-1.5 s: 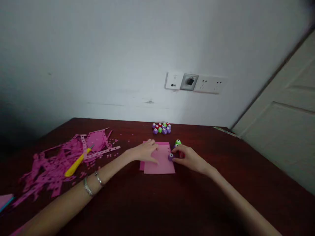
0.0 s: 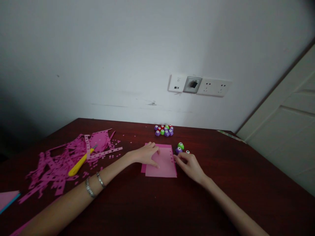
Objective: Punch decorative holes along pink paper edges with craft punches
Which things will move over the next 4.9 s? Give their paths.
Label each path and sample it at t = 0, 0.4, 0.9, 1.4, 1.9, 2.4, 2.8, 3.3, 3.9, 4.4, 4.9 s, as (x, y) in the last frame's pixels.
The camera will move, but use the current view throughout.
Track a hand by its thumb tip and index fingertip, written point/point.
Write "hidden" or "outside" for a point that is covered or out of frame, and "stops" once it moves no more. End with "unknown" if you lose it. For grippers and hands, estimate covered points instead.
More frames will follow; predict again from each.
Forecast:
light pink paper sheet: (161, 163) (161, 163) (161, 163) (161, 163) (161, 163) (161, 163) (161, 163) (161, 162) (161, 160) (158, 156) (158, 156)
purple craft punch: (157, 133) (157, 133) (158, 133) (158, 131) (158, 148) (164, 159) (165, 162) (173, 154) (175, 153) (177, 157) (176, 158)
left hand: (159, 167)/(158, 155) (160, 151)/(158, 147) (160, 136)/(156, 135) (159, 134)/(157, 134) (158, 152)/(159, 149) (162, 163)/(164, 160) (164, 167)/(167, 164) (153, 152)/(150, 147) (151, 148)/(150, 147) (149, 142)/(148, 143) (149, 143)/(148, 143)
right hand: (176, 157)/(179, 165) (175, 157)/(183, 166) (175, 157)/(183, 166) (176, 157)/(184, 166) (175, 158)/(183, 167) (169, 165)/(167, 158) (168, 167)/(166, 162) (174, 159)/(174, 156) (176, 158)/(176, 155) (178, 162)/(178, 160) (177, 163)/(177, 160)

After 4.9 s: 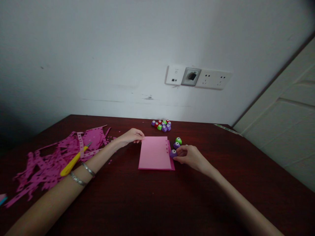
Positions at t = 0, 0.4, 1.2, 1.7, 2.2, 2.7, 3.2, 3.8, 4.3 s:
left hand: (145, 139)/(145, 139) (145, 139)/(145, 139) (145, 140)/(145, 140) (146, 140)/(145, 141) (154, 146)/(153, 137) unknown
right hand: (174, 159)/(175, 156) (175, 159)/(175, 157) (175, 159)/(172, 156) (173, 160)/(170, 156) (172, 161)/(169, 156) (173, 161)/(169, 157) (173, 160)/(170, 157) (173, 157)/(173, 156) (170, 151)/(174, 163)

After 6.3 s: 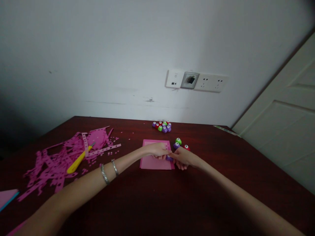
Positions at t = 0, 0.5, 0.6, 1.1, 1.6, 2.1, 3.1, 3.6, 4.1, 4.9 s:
purple craft punch: (169, 158) (169, 157) (169, 157) (169, 157) (175, 156) (178, 156) (178, 156) (178, 156) (178, 156) hidden
purple craft punch: (154, 125) (154, 125) (154, 125) (154, 125) (154, 125) (154, 125) (154, 125) (154, 123) (154, 123) (155, 133)
left hand: (172, 153)/(164, 160) (160, 158)/(161, 145) (159, 161)/(161, 146) (157, 165)/(160, 150) (158, 163)/(160, 149) (158, 163)/(160, 148) (150, 129)/(149, 127) (155, 126)/(153, 127) (155, 126)/(153, 127) (153, 136)/(154, 133)
right hand: (167, 153)/(176, 165) (170, 152)/(176, 158) (171, 156)/(173, 156) (171, 159)/(168, 156) (176, 158)/(174, 156) (180, 158)/(178, 156) (195, 143)/(196, 146) (195, 142)/(196, 146) (195, 142)/(196, 146) (169, 146)/(168, 148)

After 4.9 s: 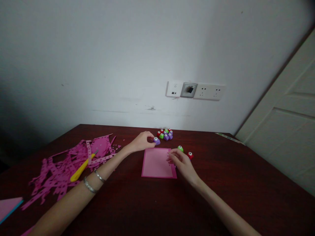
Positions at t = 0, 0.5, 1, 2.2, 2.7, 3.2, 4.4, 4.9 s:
purple craft punch: (157, 141) (159, 149) (163, 156) (174, 162) (175, 163) stops
left hand: (155, 144)/(156, 141) (157, 154)/(160, 151) (161, 161)/(165, 158) (150, 154)/(149, 149) (150, 150)/(149, 150) stops
right hand: (170, 154)/(170, 156) (171, 155)/(170, 154) (170, 161)/(166, 155) (178, 167)/(177, 166) (179, 168)/(178, 166) (179, 170)/(177, 168) stops

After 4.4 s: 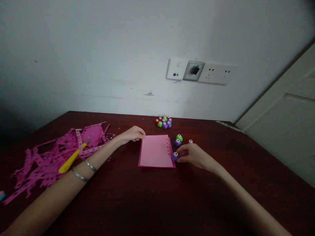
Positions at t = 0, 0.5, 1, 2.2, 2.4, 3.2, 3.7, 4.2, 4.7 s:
left hand: (147, 138)/(146, 138) (147, 138)/(146, 138) (147, 137)/(146, 138) (146, 138)/(146, 138) (146, 138)/(145, 138) (146, 138)/(146, 138) (147, 139)/(147, 139) (155, 144)/(155, 134) (162, 163)/(162, 145)

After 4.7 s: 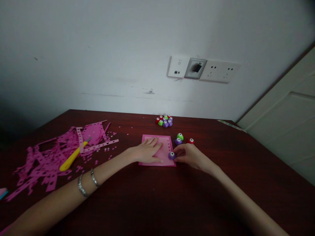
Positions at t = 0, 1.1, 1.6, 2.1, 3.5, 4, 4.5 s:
purple craft punch: (172, 155) (172, 158) (172, 158) (172, 158) (174, 156) (178, 153) (183, 150)
left hand: (163, 162)/(163, 144) (175, 147)/(167, 157) (177, 155)/(167, 160) (178, 154)/(166, 161) (161, 166)/(164, 144) stops
right hand: (175, 159)/(171, 155) (170, 152)/(179, 166) (171, 155)/(179, 165) (169, 155)/(178, 164) (176, 159)/(174, 155) (180, 156)/(179, 153) (185, 152)/(186, 154)

